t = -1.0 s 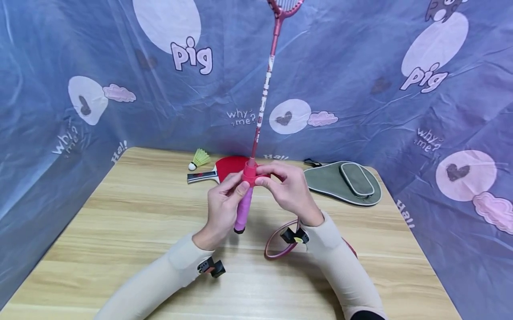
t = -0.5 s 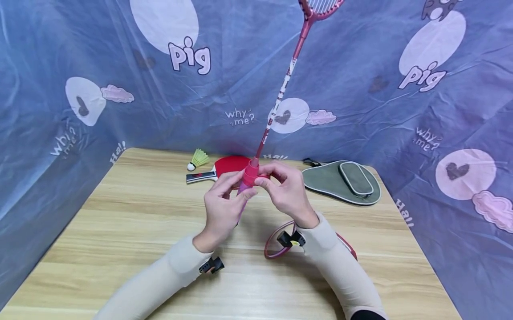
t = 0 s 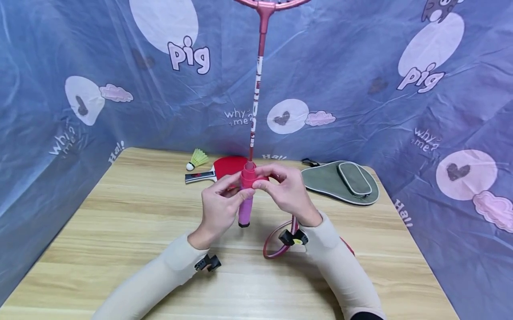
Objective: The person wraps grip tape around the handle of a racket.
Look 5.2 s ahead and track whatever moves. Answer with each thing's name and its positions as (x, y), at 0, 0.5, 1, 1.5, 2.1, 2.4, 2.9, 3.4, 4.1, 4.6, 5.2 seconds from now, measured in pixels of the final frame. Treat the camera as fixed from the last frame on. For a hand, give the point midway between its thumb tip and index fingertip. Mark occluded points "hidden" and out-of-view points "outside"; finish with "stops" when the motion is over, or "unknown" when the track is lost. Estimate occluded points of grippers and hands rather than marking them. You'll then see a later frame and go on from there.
pink badminton racket: (256, 102) (262, 106) (271, 107) (272, 102) (260, 100) (259, 100) (261, 98) (254, 96) (251, 95) (257, 95) (274, 94)
red grip tape: (256, 180) (258, 181) (261, 181) (260, 178) (259, 179) (260, 180) (261, 178) (260, 178) (260, 180) (264, 181) (267, 184)

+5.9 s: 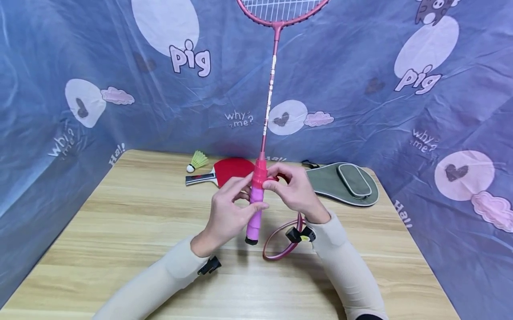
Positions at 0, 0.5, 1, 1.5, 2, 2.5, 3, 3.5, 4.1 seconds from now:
pink badminton racket: (269, 99) (271, 98) (270, 93) (280, 93) (281, 101) (282, 106) (266, 100) (275, 99) (276, 104)
right hand: (265, 182) (265, 184) (269, 185) (268, 186) (264, 187) (266, 191) (266, 189) (265, 188) (263, 193)

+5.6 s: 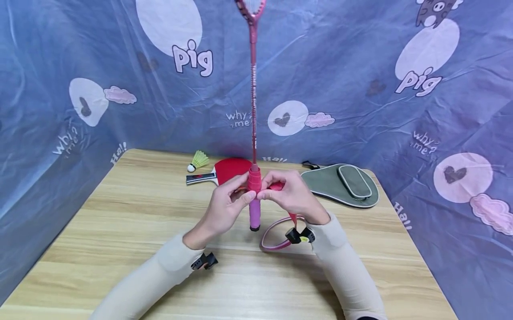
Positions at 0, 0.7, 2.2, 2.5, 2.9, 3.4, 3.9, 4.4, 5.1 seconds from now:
pink badminton racket: (254, 108) (251, 108) (248, 102) (246, 106) (261, 102) (235, 101) (265, 99) (269, 96) (268, 91)

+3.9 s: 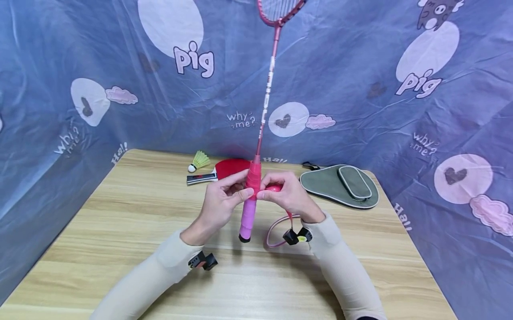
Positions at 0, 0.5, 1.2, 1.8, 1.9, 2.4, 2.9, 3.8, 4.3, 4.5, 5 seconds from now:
pink badminton racket: (267, 100) (271, 97) (270, 92) (283, 89) (294, 92) (287, 91) (282, 90) (279, 88) (272, 85) (287, 84) (307, 99)
left hand: (256, 181) (257, 178) (262, 188) stops

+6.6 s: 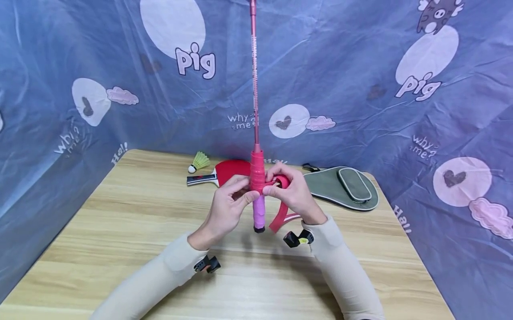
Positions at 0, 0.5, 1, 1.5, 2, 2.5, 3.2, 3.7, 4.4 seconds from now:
pink badminton racket: (256, 85) (264, 82) (270, 79) (263, 75) (276, 77) (273, 73) (273, 65) (272, 69) (278, 72)
left hand: (264, 188) (258, 183) (257, 180) (267, 190) (262, 189) (263, 190) (259, 187) stops

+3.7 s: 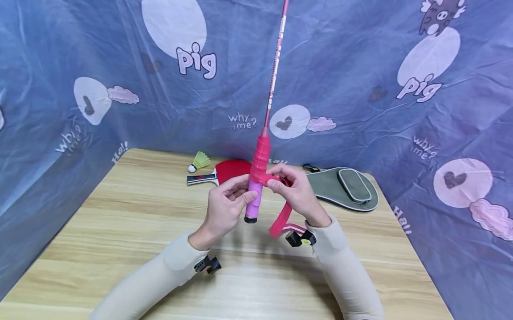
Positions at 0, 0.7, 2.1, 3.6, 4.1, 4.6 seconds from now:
pink badminton racket: (275, 69) (281, 72) (279, 70) (273, 66) (288, 68) (288, 67)

